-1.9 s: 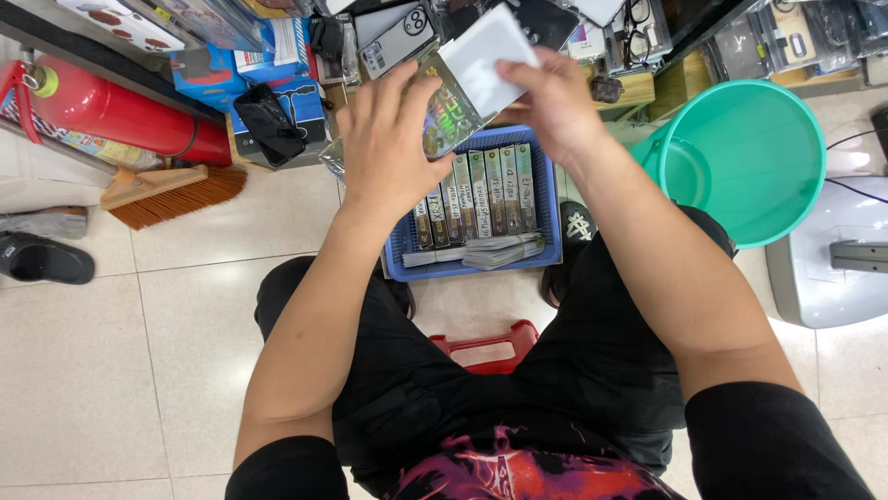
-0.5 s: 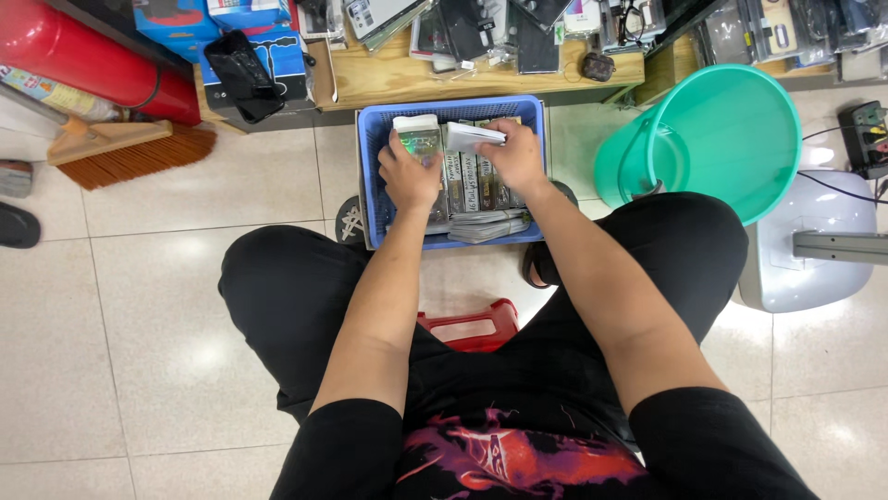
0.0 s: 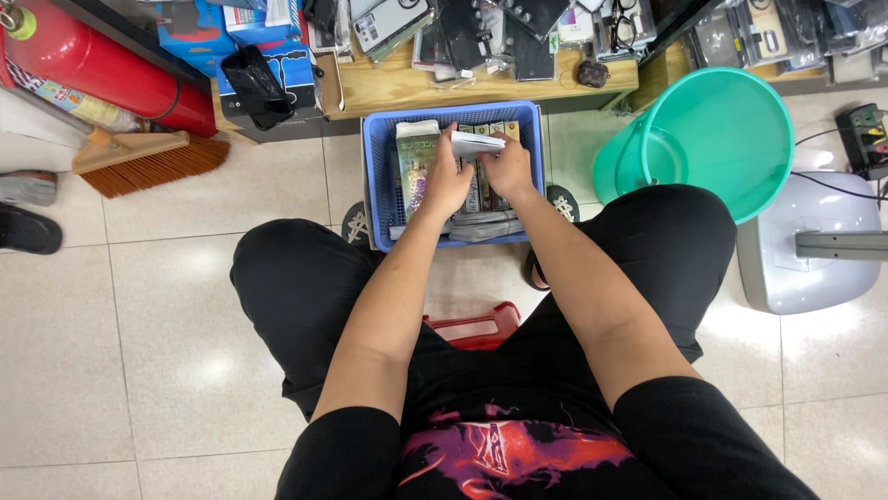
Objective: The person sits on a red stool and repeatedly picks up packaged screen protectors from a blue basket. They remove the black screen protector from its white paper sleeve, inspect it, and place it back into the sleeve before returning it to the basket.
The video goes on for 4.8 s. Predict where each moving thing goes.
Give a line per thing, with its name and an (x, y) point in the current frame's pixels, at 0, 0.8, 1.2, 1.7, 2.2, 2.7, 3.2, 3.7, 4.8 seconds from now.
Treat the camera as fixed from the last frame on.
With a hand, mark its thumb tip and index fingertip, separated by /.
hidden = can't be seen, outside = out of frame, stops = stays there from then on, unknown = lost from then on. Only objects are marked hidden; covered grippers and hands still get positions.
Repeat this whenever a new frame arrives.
stack of sleeved screen protectors: (476, 143) (481, 169) (490, 174) (482, 158) (471, 129) stops
white paper sleeve: hidden hidden hidden hidden hidden (485, 131) (439, 169) (431, 183) (435, 183)
left hand: (471, 167)/(455, 122) (454, 149)/(456, 143) (465, 178)/(457, 161) (479, 181)/(462, 160) (482, 187)/(464, 161) (453, 147)/(440, 134) (421, 141)/(479, 151) (385, 154)/(487, 155) (389, 150)/(481, 150)
right hand: (484, 149)/(486, 142) (487, 155)/(491, 147) (493, 162)/(498, 157) (487, 177)/(504, 166) (480, 186)/(508, 154) (489, 139)/(495, 137) (454, 205)/(447, 216) (444, 243)/(449, 258) (446, 234)/(440, 233)

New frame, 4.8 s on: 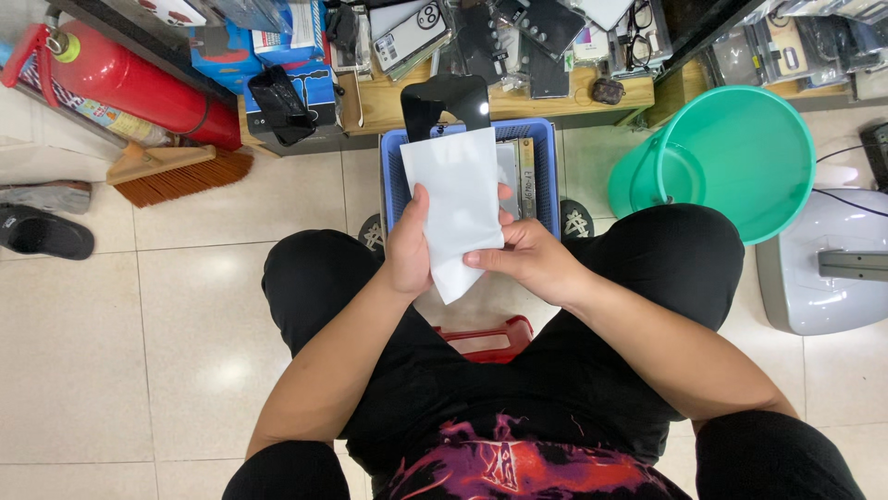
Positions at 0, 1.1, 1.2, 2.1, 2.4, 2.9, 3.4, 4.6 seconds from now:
white paper sleeve: (455, 208) (530, 297) (523, 291) (440, 319) (427, 185) (382, 172) (364, 166) (407, 181)
black screen protector: (445, 107) (637, 144) (594, 171) (477, 246) (474, 244) (436, 224) (423, 220) (454, 239)
left hand: (412, 178)/(500, 178) (514, 259)/(579, 283) (502, 238)/(576, 265) (439, 194)/(515, 205) (437, 197)/(505, 199) (386, 177)/(463, 163) (364, 176)/(445, 172) (412, 197)/(465, 180)
right hand: (465, 257)/(459, 255) (766, 67)/(685, 45) (699, 85)/(615, 78) (534, 206)/(504, 143) (503, 235)/(477, 162) (465, 322)/(426, 259) (460, 355)/(411, 309) (476, 308)/(431, 255)

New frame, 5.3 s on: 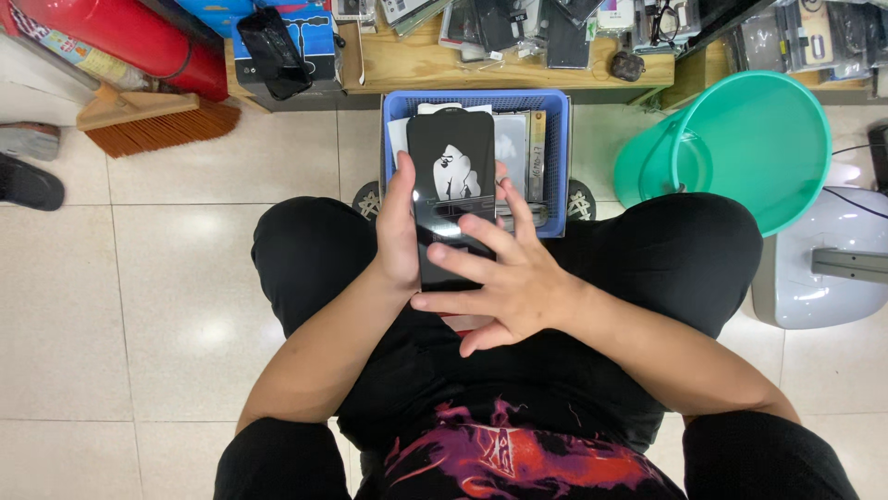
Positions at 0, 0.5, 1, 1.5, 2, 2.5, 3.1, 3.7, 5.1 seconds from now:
white paper sleeve: (398, 137) (454, 163) (466, 180) (434, 158) (401, 136) (353, 115) (342, 124) (430, 256) (422, 184)
black screen protector: (452, 200) (478, 231) (492, 242) (486, 223) (461, 197) (415, 174) (419, 174) (398, 171) (457, 187)
left hand: (401, 154)/(491, 154) (451, 176)/(509, 162) (460, 195)/(530, 193) (436, 171)/(522, 182) (411, 145)/(473, 125) (357, 130)/(442, 112) (349, 132)/(419, 103) (321, 133)/(359, 83) (430, 155)/(438, 96)
right hand: (464, 357)/(415, 303) (497, 284)/(454, 218) (527, 240)/(508, 153) (550, 219)/(535, 123) (541, 247)/(501, 161) (518, 279)/(467, 207) (475, 334)/(433, 276) (518, 289)/(482, 220) (501, 312)/(451, 257)

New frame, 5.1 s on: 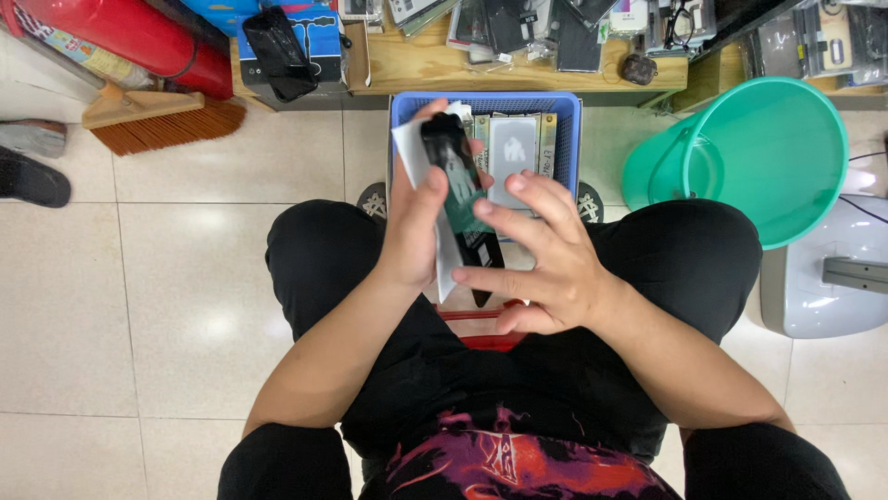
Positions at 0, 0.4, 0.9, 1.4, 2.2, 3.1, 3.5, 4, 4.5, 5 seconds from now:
white paper sleeve: (427, 201) (482, 227) (497, 206) (471, 205) (471, 212) (473, 214) (474, 218) (477, 204) (497, 179) (497, 186)
black screen protector: (463, 204) (507, 248) (520, 223) (551, 213) (573, 221) (574, 213) (576, 210) (572, 213) (613, 183) (666, 151)
left hand: (436, 175)/(445, 109) (517, 241)/(518, 162) (550, 248)/(501, 140) (476, 231)/(474, 133) (477, 233)/(484, 135) (470, 207)/(499, 127) (475, 208)/(502, 129) (460, 179)/(501, 161) (481, 188)/(466, 209) (447, 192)/(477, 174)
right hand: (507, 335)/(456, 276) (553, 263)/(499, 205) (522, 225)/(529, 134) (616, 165)/(554, 113) (662, 166)/(549, 127) (651, 144)/(518, 160) (654, 142)/(541, 154) (664, 156)/(543, 139) (698, 181)/(667, 80) (811, 137)/(758, 59)

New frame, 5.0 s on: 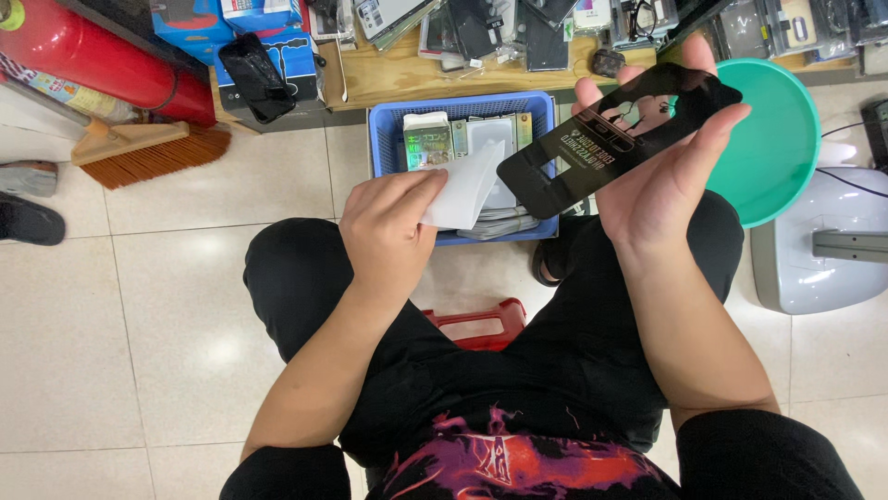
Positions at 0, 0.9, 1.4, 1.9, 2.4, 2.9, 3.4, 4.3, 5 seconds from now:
white paper sleeve: (462, 187) (480, 218) (482, 230) (443, 201) (450, 187) (503, 220) (471, 255) (451, 135) (429, 172)
black screen protector: (617, 140) (492, 166) hidden hidden hidden hidden hidden hidden hidden
left hand: (416, 197)/(441, 177) (487, 215)/(464, 240) (491, 220)/(468, 243) (434, 172)/(430, 200) (430, 178)/(433, 194) (492, 214)/(475, 233) (473, 203)/(465, 220) (389, 152)/(357, 123) (521, 289)/(528, 260)
right hand: (744, 114)/(694, 46) (490, 211)/(502, 143) (493, 214)/(499, 174) (440, 274)/(446, 292) (448, 258)/(447, 274) (542, 158)/(532, 181) (508, 179)/(505, 197) (461, 183)/(456, 181) (449, 202)/(455, 210)

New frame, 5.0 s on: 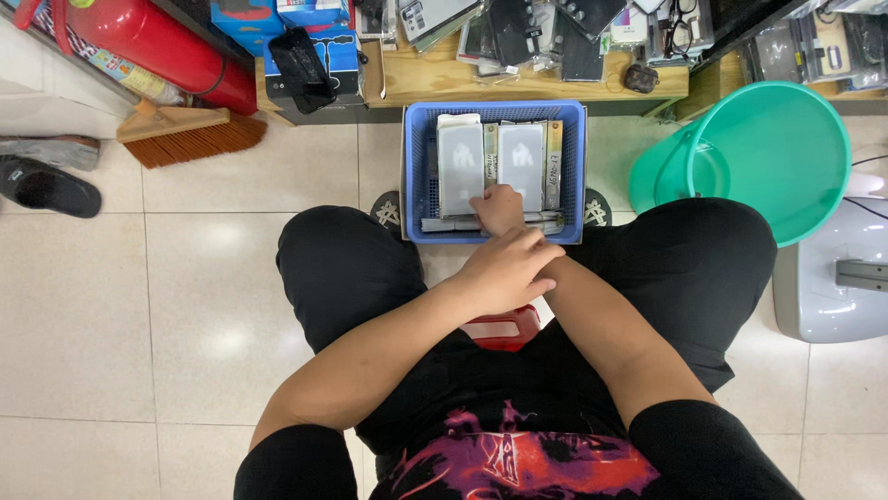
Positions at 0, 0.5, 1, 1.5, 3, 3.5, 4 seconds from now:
white paper sleeve: (520, 162) (520, 162) (520, 162) (518, 137) (488, 59) (484, 88) (524, 90)
left hand: (550, 284)/(558, 257) (546, 288)/(556, 258) (548, 304)/(564, 255) (556, 294)/(578, 247) (435, 1)/(546, 22) (431, 3)/(547, 5) (489, 36)/(590, 81)
right hand: (477, 201)/(482, 209) (493, 190)/(496, 192) (504, 195)/(546, 165) (525, 151)/(530, 155) (501, 137)/(499, 164) (497, 174)/(500, 197) (520, 156)/(510, 153)

